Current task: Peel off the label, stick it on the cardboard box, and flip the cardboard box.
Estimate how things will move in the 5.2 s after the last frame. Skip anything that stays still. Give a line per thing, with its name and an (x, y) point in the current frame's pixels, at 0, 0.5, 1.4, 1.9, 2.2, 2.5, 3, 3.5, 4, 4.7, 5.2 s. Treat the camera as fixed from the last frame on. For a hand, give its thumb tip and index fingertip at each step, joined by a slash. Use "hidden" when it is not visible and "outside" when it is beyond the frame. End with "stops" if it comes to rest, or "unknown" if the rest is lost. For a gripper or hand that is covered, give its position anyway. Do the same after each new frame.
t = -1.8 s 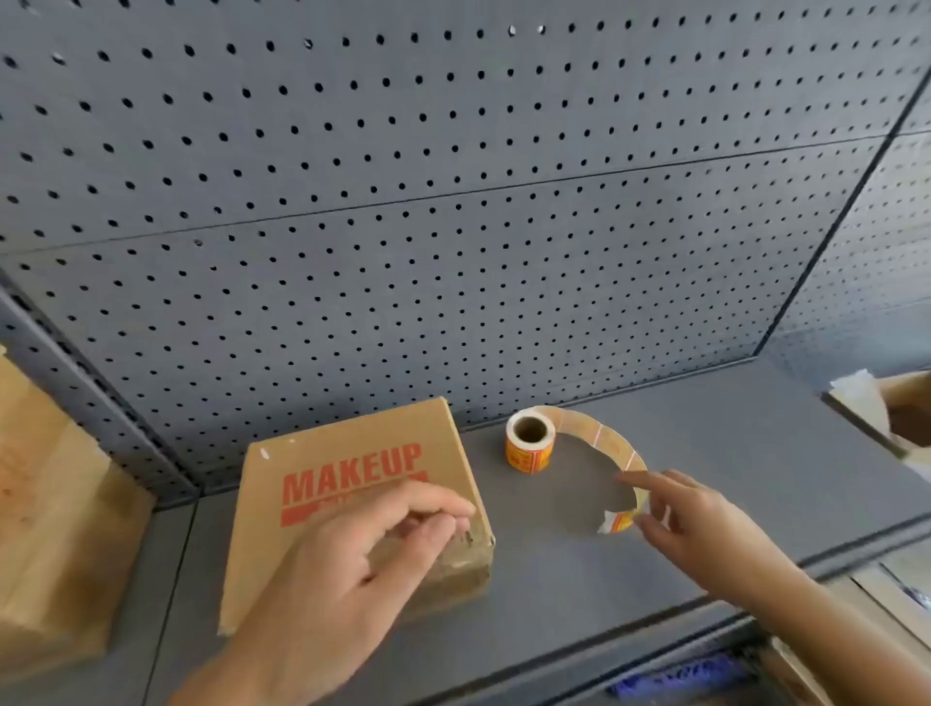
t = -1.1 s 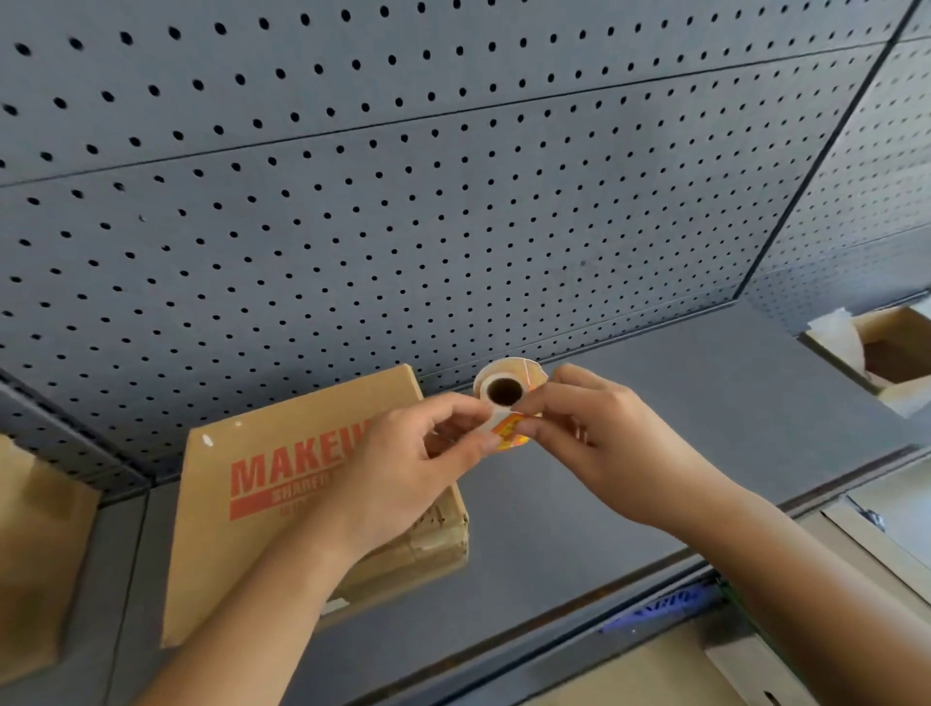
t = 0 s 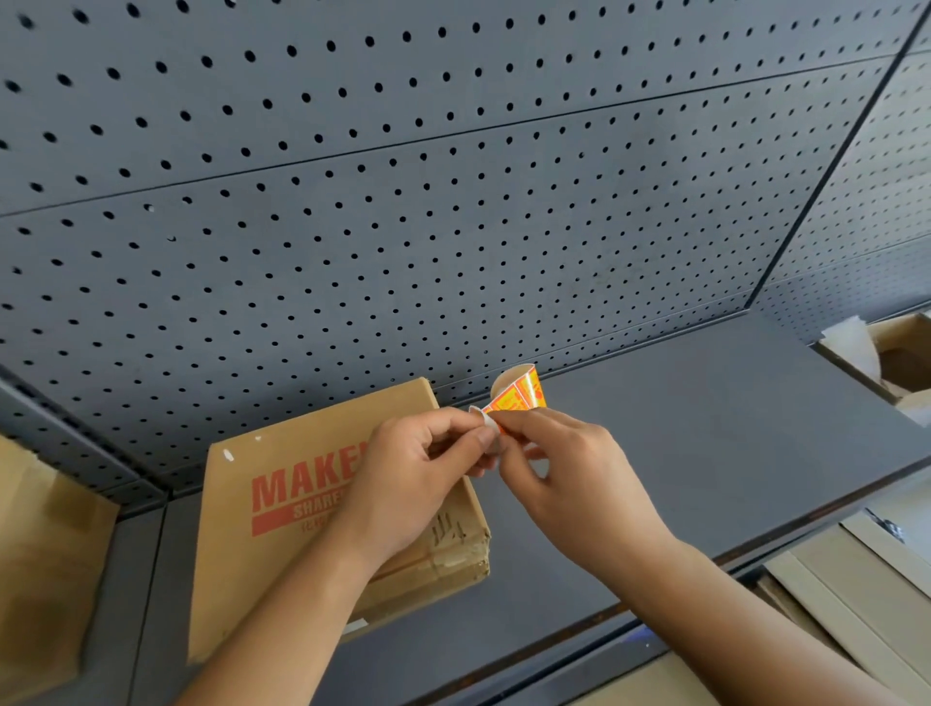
roll of orange fragile labels: (516, 396) (518, 401) (509, 433) stops
orange fragile sticker: (498, 416) (497, 434) (517, 370) (318, 467) (234, 470) (202, 447) (223, 459) (222, 459) (231, 457) (238, 459) (220, 463)
left hand: (485, 431)/(502, 444) (484, 433)/(497, 446) (440, 379)/(479, 434) (310, 474)/(329, 510) (223, 479)/(245, 517) (194, 437)/(166, 501) (217, 452)/(185, 500) (217, 451)/(171, 499) (214, 442)/(239, 433) (206, 436)/(239, 446) (193, 496)/(210, 484)
right hand: (497, 434)/(479, 425) (509, 432)/(509, 443) (562, 386)/(564, 382) (379, 457)/(374, 435) (270, 448)/(272, 473) (235, 421)/(262, 451) (246, 438)/(267, 449) (251, 439)/(275, 446) (232, 444)/(282, 439) (261, 419)/(290, 437) (400, 382)/(397, 354)

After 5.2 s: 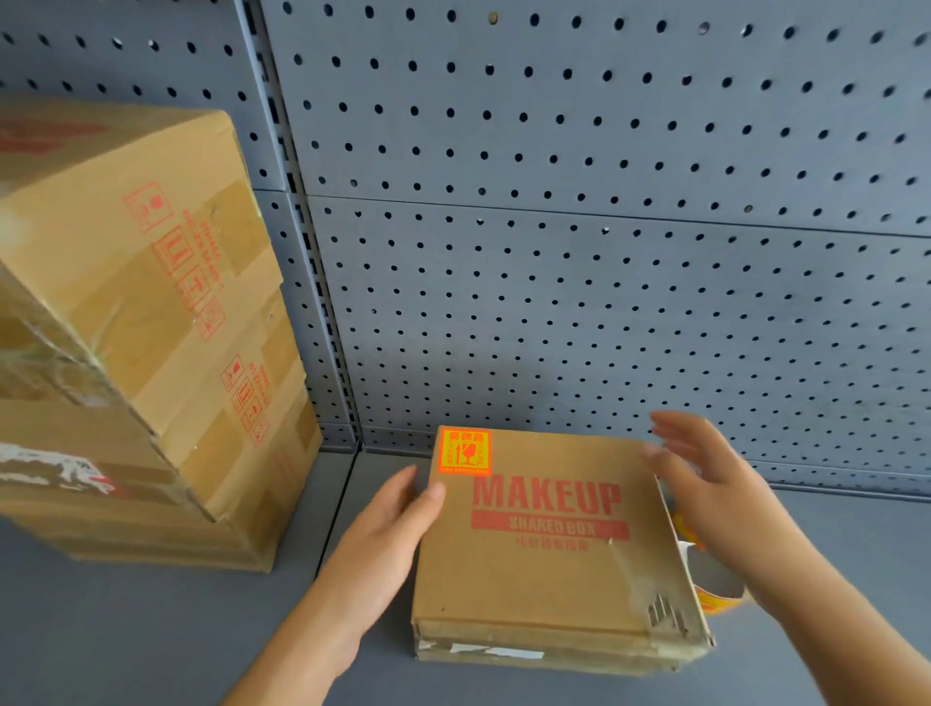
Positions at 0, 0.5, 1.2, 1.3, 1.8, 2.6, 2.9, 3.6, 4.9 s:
cardboard MAKEUP box with shipping label: (553, 546) (560, 528) (548, 534) (549, 537) (535, 552) (566, 560) (569, 561) (565, 546) (539, 585)
orange fragile sticker: (464, 451) (463, 444) (440, 560) (440, 559) (418, 524) hidden hidden hidden hidden
left hand: (441, 472)/(446, 465) (459, 557)/(449, 470) (426, 611)/(400, 551) (412, 642)/(406, 601) (462, 644)/(448, 560) (420, 634)/(445, 670) outside (432, 583)/(437, 533) (441, 509)/(442, 505)
right hand: (647, 444)/(642, 413) (647, 563)/(667, 474) (695, 610)/(704, 525) (720, 561)/(724, 499) (717, 529)/(665, 513) (732, 549)/(686, 529) (648, 433)/(610, 415) (741, 623)/(713, 592) (613, 511)/(611, 547)

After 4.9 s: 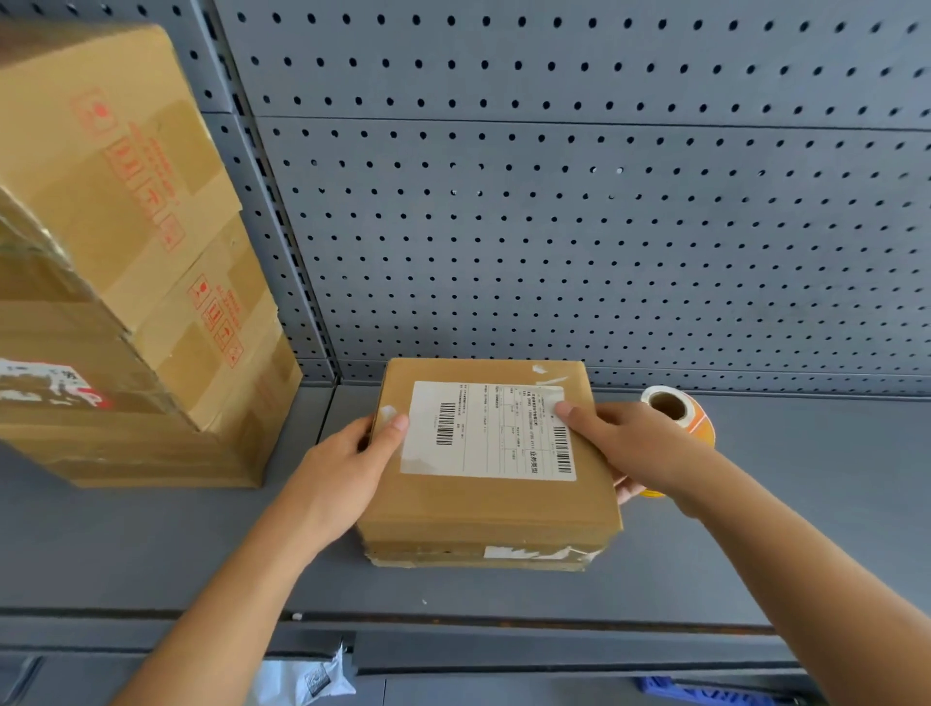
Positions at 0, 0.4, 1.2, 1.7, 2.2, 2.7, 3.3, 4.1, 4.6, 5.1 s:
roll of orange fragile labels: (675, 422) (675, 422) (698, 417) (694, 403) (684, 407) (677, 413) (654, 426) stops
orange fragile sticker: hidden hidden hidden (689, 427) (697, 427) (792, 404) (666, 356) (441, 367) (408, 373) (410, 373)
left hand: (402, 405)/(408, 411) (405, 410)/(371, 356) (687, 419)/(675, 416) (683, 391)/(683, 407) (672, 397)/(675, 407) (667, 392)/(669, 402) (633, 345)/(657, 370) (422, 357)/(435, 363) (397, 365)/(390, 379) (401, 364)/(387, 382)
right hand: (558, 401)/(561, 437) (643, 430)/(642, 424) (690, 434)/(681, 430) (677, 413)/(686, 414) (711, 417)/(705, 427) (834, 397)/(818, 404) (681, 386)/(672, 392) (476, 364)/(473, 349) (439, 364)/(424, 366) (439, 362)/(423, 367)

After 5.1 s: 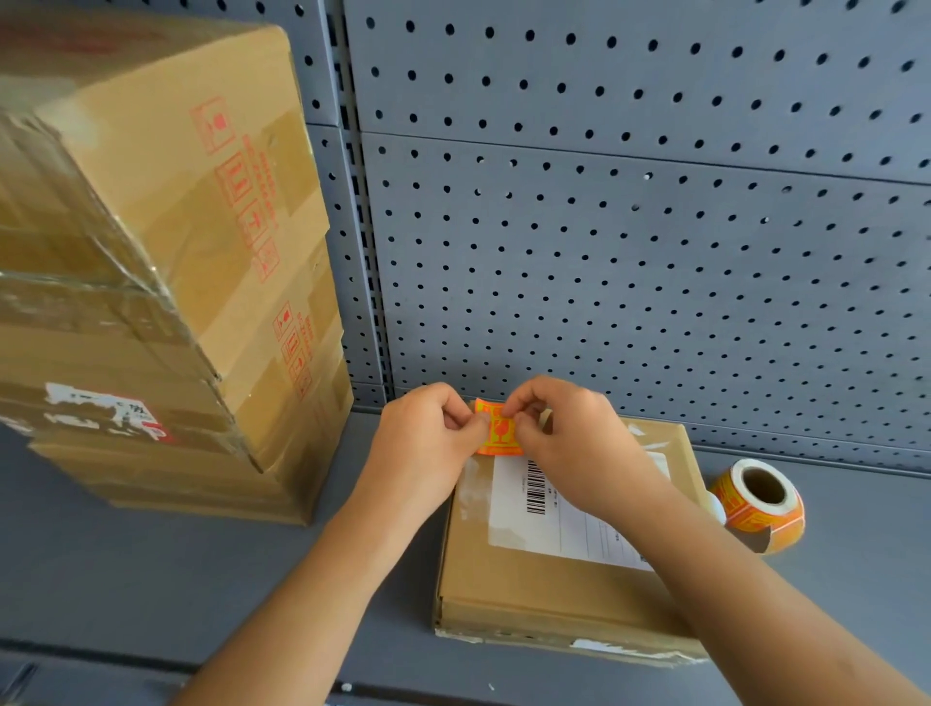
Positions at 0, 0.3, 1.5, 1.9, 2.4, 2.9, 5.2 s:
cardboard MAKEUP box with shipping label: (570, 536) (570, 536) (570, 536) (570, 536) (570, 536) (588, 537) outside
left hand: (482, 411)/(468, 432) (477, 412)/(465, 430) (472, 398)/(491, 415) (488, 407)/(505, 410) (480, 402)/(503, 411) (467, 411)/(492, 415) unknown
right hand: (527, 415)/(509, 419) (527, 415)/(507, 415) (515, 405)/(529, 420) (514, 403)/(537, 432) (497, 424)/(525, 424) (611, 397)/(617, 359) unknown

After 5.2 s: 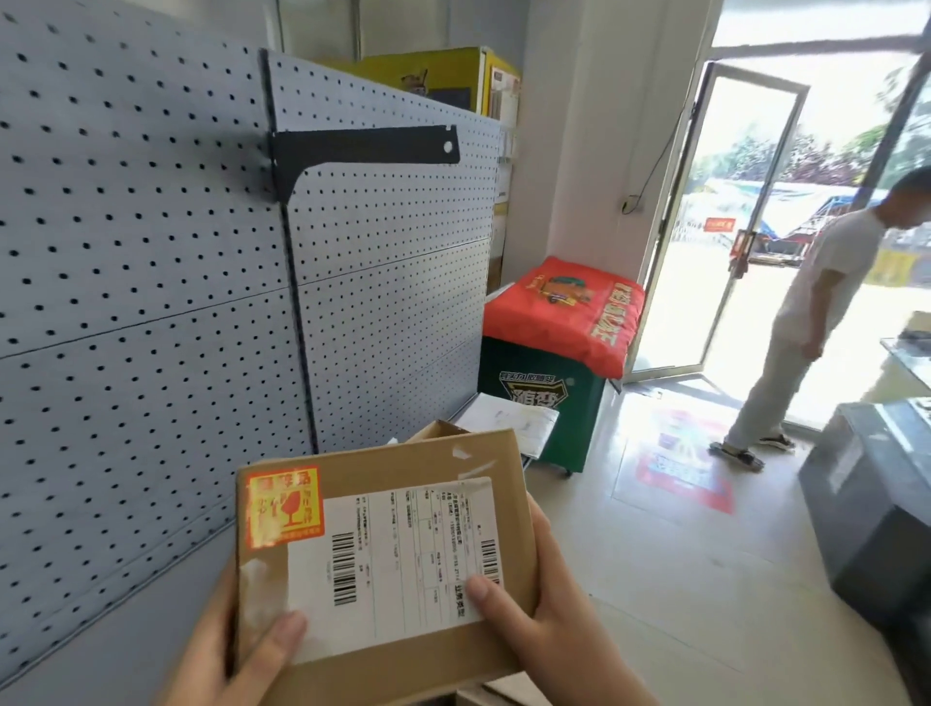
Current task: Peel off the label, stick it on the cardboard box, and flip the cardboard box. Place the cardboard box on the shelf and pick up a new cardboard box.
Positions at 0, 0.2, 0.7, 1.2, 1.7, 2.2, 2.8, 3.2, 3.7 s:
cardboard MAKEUP box with shipping label: (386, 565) (404, 523) (399, 449) (361, 452) (281, 481) (268, 483) (268, 475) stops
orange fragile sticker: (284, 504) (321, 446) (339, 369) (318, 388) (246, 466) (247, 491) (260, 485) stops
right hand: (464, 580)/(505, 481) (474, 520)/(503, 439) (452, 432)/(468, 383) (421, 413)/(414, 371) (350, 459)/(337, 409) (338, 473)/(330, 436) (363, 478)/(364, 465) (322, 502)/(312, 488) (115, 665)/(80, 653)

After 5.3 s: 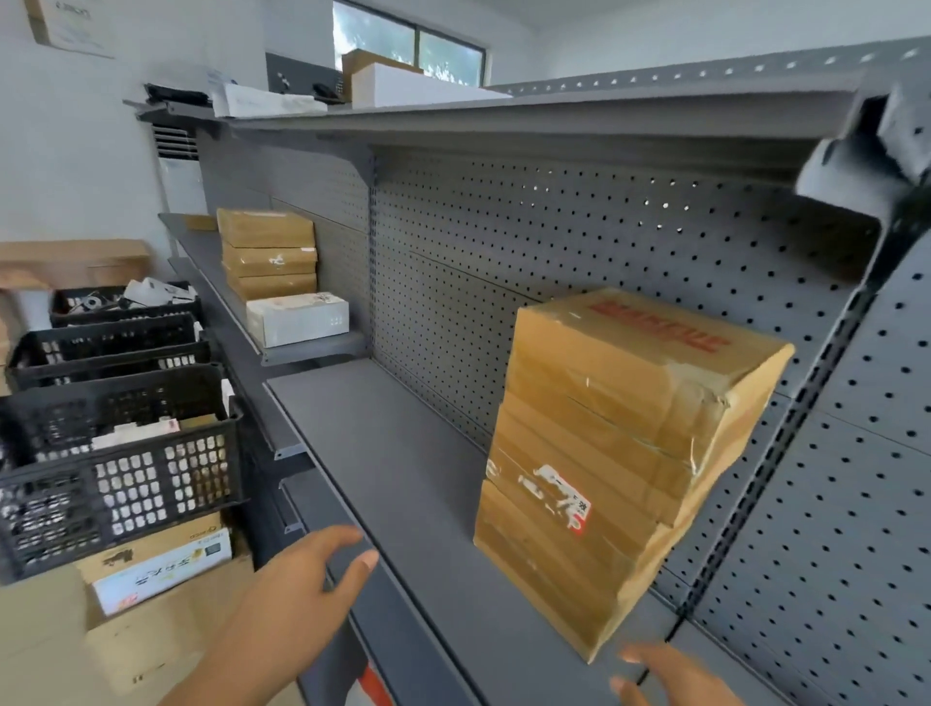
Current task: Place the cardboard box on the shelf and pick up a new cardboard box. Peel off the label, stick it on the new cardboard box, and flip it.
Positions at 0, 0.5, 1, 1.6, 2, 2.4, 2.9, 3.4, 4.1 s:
taped cardboard MAKEUP box: (640, 386) (640, 386) (624, 377) (698, 419) (929, 621) outside outside outside outside
left hand: (373, 541)/(366, 524) (474, 336)/(495, 365) (571, 290)/(591, 318) (612, 307)/(647, 339) (795, 472)/(825, 489) outside outside outside outside
right hand: (610, 640)/(611, 608) (768, 502)/(759, 525) (737, 350)/(703, 385) (866, 432)/(822, 438) outside outside outside outside outside

